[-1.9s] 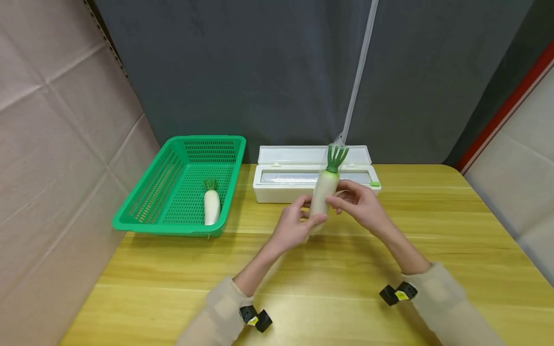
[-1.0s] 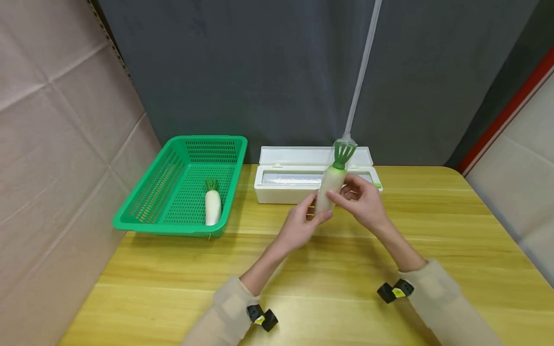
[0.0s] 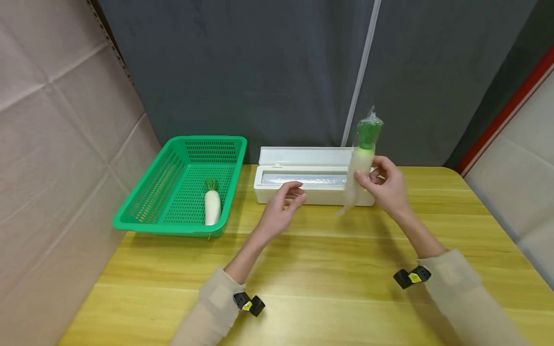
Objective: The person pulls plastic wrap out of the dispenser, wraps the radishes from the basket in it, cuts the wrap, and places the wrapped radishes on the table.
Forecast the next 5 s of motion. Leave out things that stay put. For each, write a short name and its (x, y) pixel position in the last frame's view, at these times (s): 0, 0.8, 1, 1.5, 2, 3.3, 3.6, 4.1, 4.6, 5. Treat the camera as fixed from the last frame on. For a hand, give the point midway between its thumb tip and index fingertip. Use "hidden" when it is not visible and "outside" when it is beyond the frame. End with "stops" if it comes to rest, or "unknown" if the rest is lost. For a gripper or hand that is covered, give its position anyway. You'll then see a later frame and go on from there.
white radish wrapped in plastic: (361, 164) (389, 161) (397, 160) (416, 163) (433, 172) (447, 190) (446, 191) (447, 190) (451, 196) (451, 196)
left hand: (305, 190) (282, 182) (278, 181) (273, 181) (270, 180) unknown
right hand: (363, 170) (392, 161) (399, 160) (419, 164) (436, 173) (460, 195) (461, 191) (457, 186) (439, 178) (420, 173)

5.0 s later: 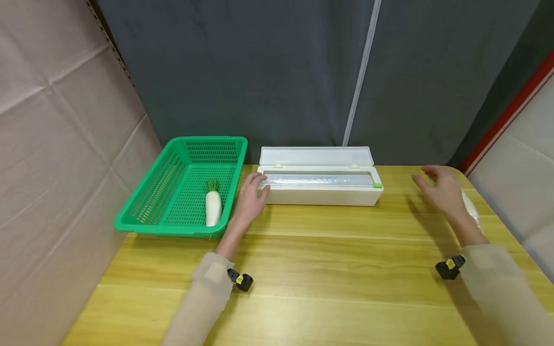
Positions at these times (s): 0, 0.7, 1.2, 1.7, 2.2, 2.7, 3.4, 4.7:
clear plastic wrap sheet: hidden hidden hidden (318, 183) (318, 182) (317, 180) (318, 177) (319, 166)
left hand: (267, 182) (270, 182) (270, 182) (268, 180) (267, 177) (268, 176) (265, 171) (262, 152)
right hand: (422, 173) (375, 180) (370, 186) (370, 184) (371, 182) (371, 174) (372, 167) (380, 146)

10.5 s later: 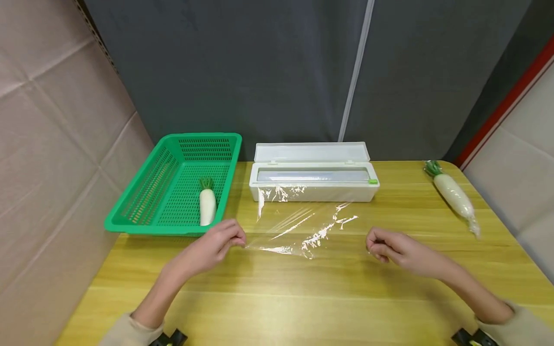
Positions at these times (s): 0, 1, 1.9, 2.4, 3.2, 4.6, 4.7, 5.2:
left hand: (242, 246) (257, 267) (260, 264) (260, 264) (259, 263) (244, 204) (238, 199) (210, 181)
right hand: (373, 252) (372, 264) (367, 261) stops

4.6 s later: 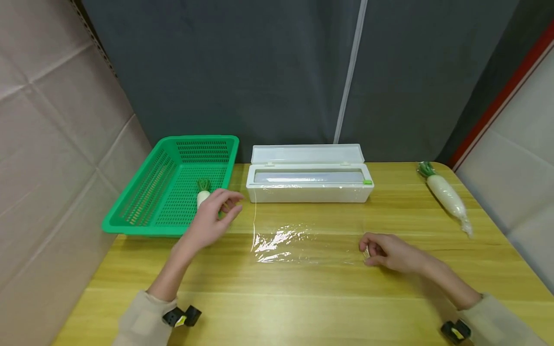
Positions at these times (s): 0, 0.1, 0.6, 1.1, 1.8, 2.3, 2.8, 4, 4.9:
white radish with green top: (202, 198) (202, 198) (202, 198) (202, 198) (204, 204) (209, 202) (209, 201) (203, 181) (217, 164)
left hand: (241, 205) (235, 200) (208, 182) (197, 181) (195, 187) (203, 201) (208, 215) (203, 187) (216, 171)

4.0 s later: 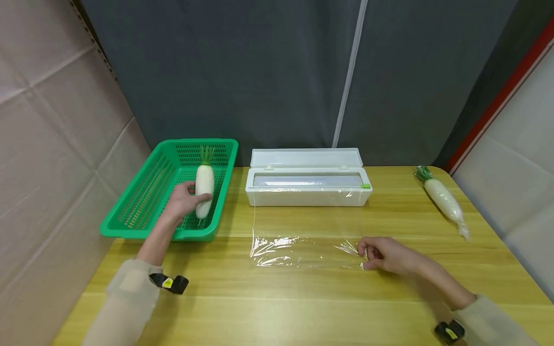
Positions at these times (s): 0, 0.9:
white radish with green top: (204, 185) (220, 169)
left hand: (202, 190) (216, 174)

